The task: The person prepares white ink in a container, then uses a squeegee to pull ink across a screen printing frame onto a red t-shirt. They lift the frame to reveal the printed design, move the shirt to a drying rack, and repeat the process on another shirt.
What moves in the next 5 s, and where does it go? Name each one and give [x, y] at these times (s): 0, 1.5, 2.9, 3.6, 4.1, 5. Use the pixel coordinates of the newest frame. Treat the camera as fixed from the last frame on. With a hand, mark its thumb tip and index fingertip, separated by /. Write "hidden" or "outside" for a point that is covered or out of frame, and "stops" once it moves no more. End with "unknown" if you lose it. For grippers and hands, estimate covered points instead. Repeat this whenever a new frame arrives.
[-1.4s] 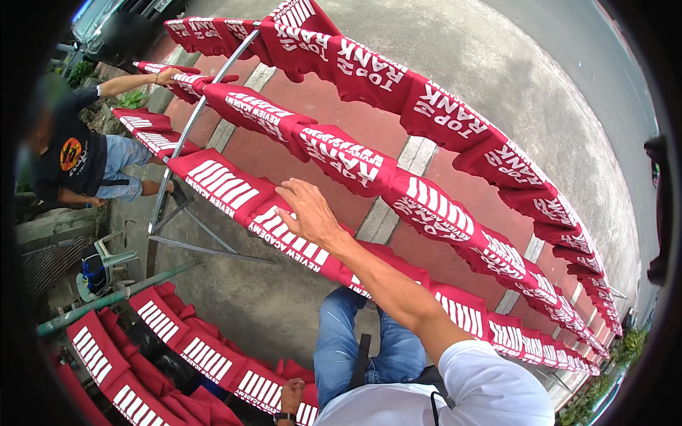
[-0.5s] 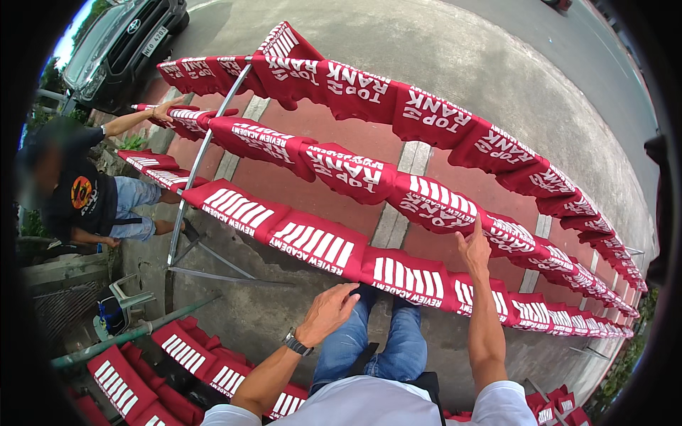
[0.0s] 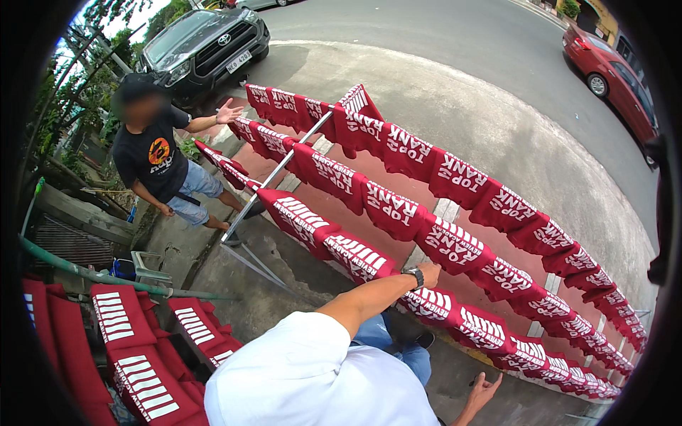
left hand: [433, 279]/[435, 270] [474, 271]/[475, 246] unknown
right hand: [483, 375]/[504, 373] outside outside unknown

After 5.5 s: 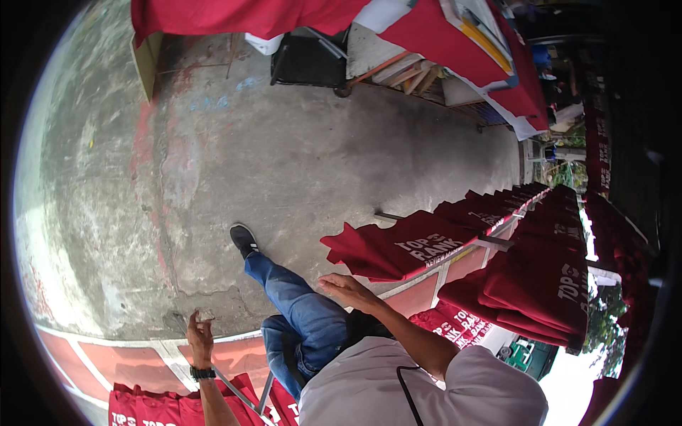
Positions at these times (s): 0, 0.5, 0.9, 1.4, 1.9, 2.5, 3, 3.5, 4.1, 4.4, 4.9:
left hand: [206, 321]/[197, 311] [147, 257]/[143, 248] [126, 235]/[125, 227] [196, 179]/[190, 176] [436, 132]/[422, 125] [533, 109]/[529, 108] [514, 73]/[507, 57] [512, 82]/[512, 73] [509, 54]/[506, 43] [496, 30]/[490, 16] [534, 125]/[529, 126]
right hand: [323, 283]/[318, 283] [464, 375]/[486, 371] [503, 361]/[523, 354] [298, 309]/[286, 307] [430, 146]/[419, 145] [456, 186]/[448, 190] [473, 174]/[467, 179] [532, 102]/[522, 97] [524, 55]/[515, 49] [524, 53]/[508, 48] [528, 58]/[517, 51]

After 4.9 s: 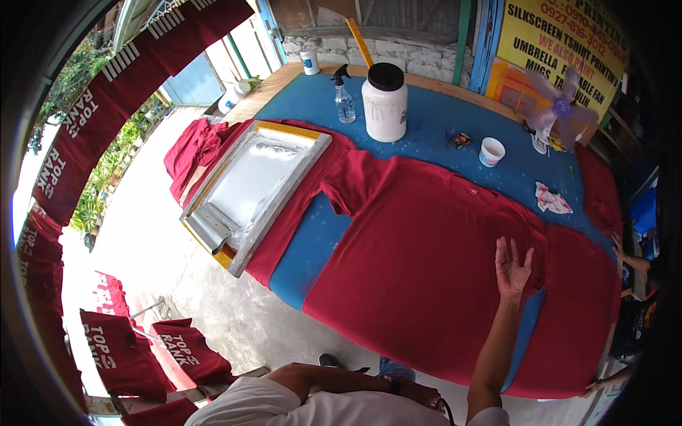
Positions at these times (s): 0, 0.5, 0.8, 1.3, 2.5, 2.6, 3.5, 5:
metal squeegee: [208, 228] [208, 228] [208, 228] [208, 228] [208, 228] [208, 228] [204, 209] [264, 140]
left hand: [437, 408]/[439, 404] [286, 346]/[297, 336] [232, 312]/[240, 302] [186, 248]/[193, 244] [207, 239]/[211, 224] [208, 239]/[212, 225] [203, 211]/[216, 206] [262, 142]/[277, 138]
right hand: [532, 248]/[513, 237] [317, 271]/[332, 251] [319, 254]/[333, 236] [329, 249]/[349, 242] [92, 269]/[95, 269] [94, 275]/[97, 271] [238, 264]/[270, 251] [233, 271]/[269, 264]

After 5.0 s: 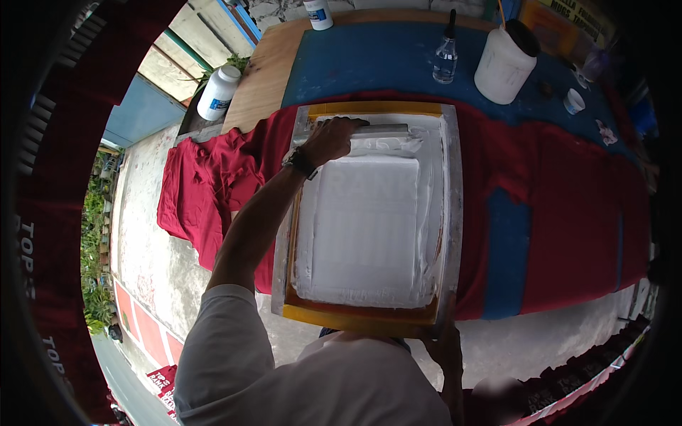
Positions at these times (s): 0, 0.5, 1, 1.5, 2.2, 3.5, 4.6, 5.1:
metal squeegee: [352, 133] [347, 217] [350, 231] [376, 120] [368, 262] [369, 186] [354, 199] [349, 259]
left hand: [346, 137]/[368, 124] [338, 224]/[354, 201] [342, 235]/[365, 210] [369, 122]/[390, 107] [359, 261]/[387, 254] [364, 193]/[384, 176] [349, 204]/[369, 188] [340, 254]/[367, 240]

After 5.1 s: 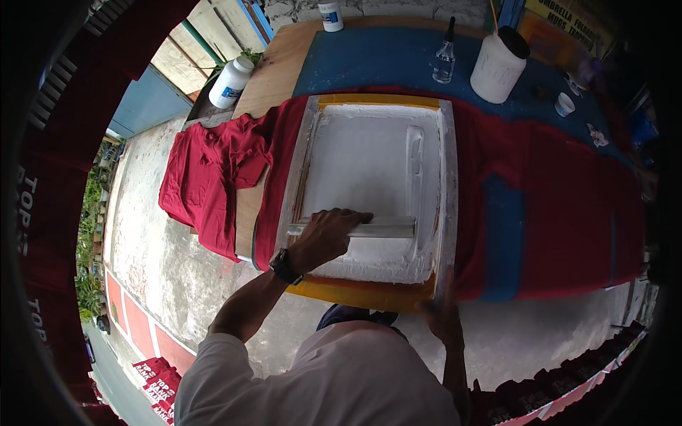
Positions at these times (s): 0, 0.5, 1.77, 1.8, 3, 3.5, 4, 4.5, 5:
screen printing frame with yellow tape: [371, 196] [374, 195] [371, 194] [372, 194] [369, 200] [368, 202] [374, 197] [377, 200] [448, 202]
metal squeegee: [352, 228] [381, 122] [363, 119] [364, 118] [354, 261] [353, 276] [504, 281] stops
left hand: [343, 226]/[369, 213] [374, 125]/[395, 116] [356, 122]/[377, 111] [357, 122]/[378, 111] [347, 264]/[373, 248] [350, 289]/[371, 267] [286, 254]/[274, 246] [252, 235]/[268, 243] [269, 279]/[275, 258]
right hand: [419, 305]/[453, 269] [416, 309]/[451, 275] [417, 306]/[454, 270] [417, 306]/[453, 271] [419, 298]/[452, 263] [417, 295]/[451, 259] [431, 283]/[445, 265] [459, 267]/[454, 272] [525, 283]/[512, 275]

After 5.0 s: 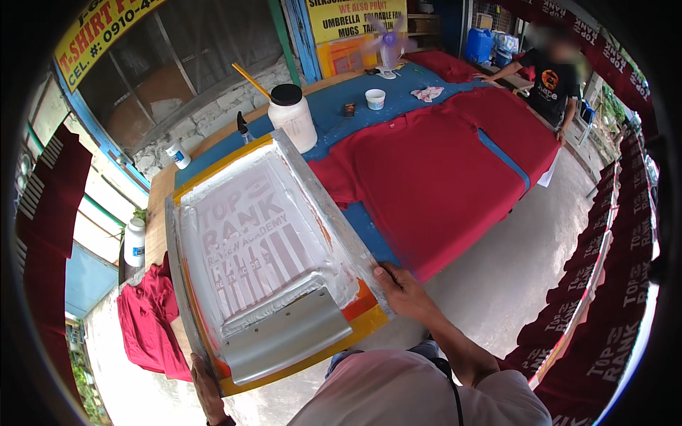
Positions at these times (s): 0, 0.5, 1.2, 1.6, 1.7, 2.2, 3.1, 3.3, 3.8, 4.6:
screen printing frame with yellow tape: [266, 256] [444, 208] [435, 183] [435, 185] [434, 185] [434, 185] [426, 195] [428, 192] [438, 180] [430, 189]
metal squeegee: [287, 338] [287, 338] [287, 338] [287, 338] [287, 338] [287, 338] [430, 266] [421, 262] [443, 295] [366, 181]
left hand: [194, 364]/[202, 354] [374, 296]/[376, 306] [407, 257]/[404, 275] [407, 257]/[404, 274] [407, 257]/[405, 274] [417, 258]/[407, 266] [473, 221]/[472, 203] [473, 210]/[474, 193] [489, 236]/[486, 213] [401, 147]/[405, 136]
right hand: [379, 267]/[373, 270] [529, 222]/[519, 229] [508, 193]/[503, 196] [506, 194]/[500, 199] [506, 195]/[500, 199] [505, 198]/[502, 203] [506, 210]/[498, 204] [507, 211]/[501, 200] [512, 220]/[506, 189] [512, 226]/[507, 194]

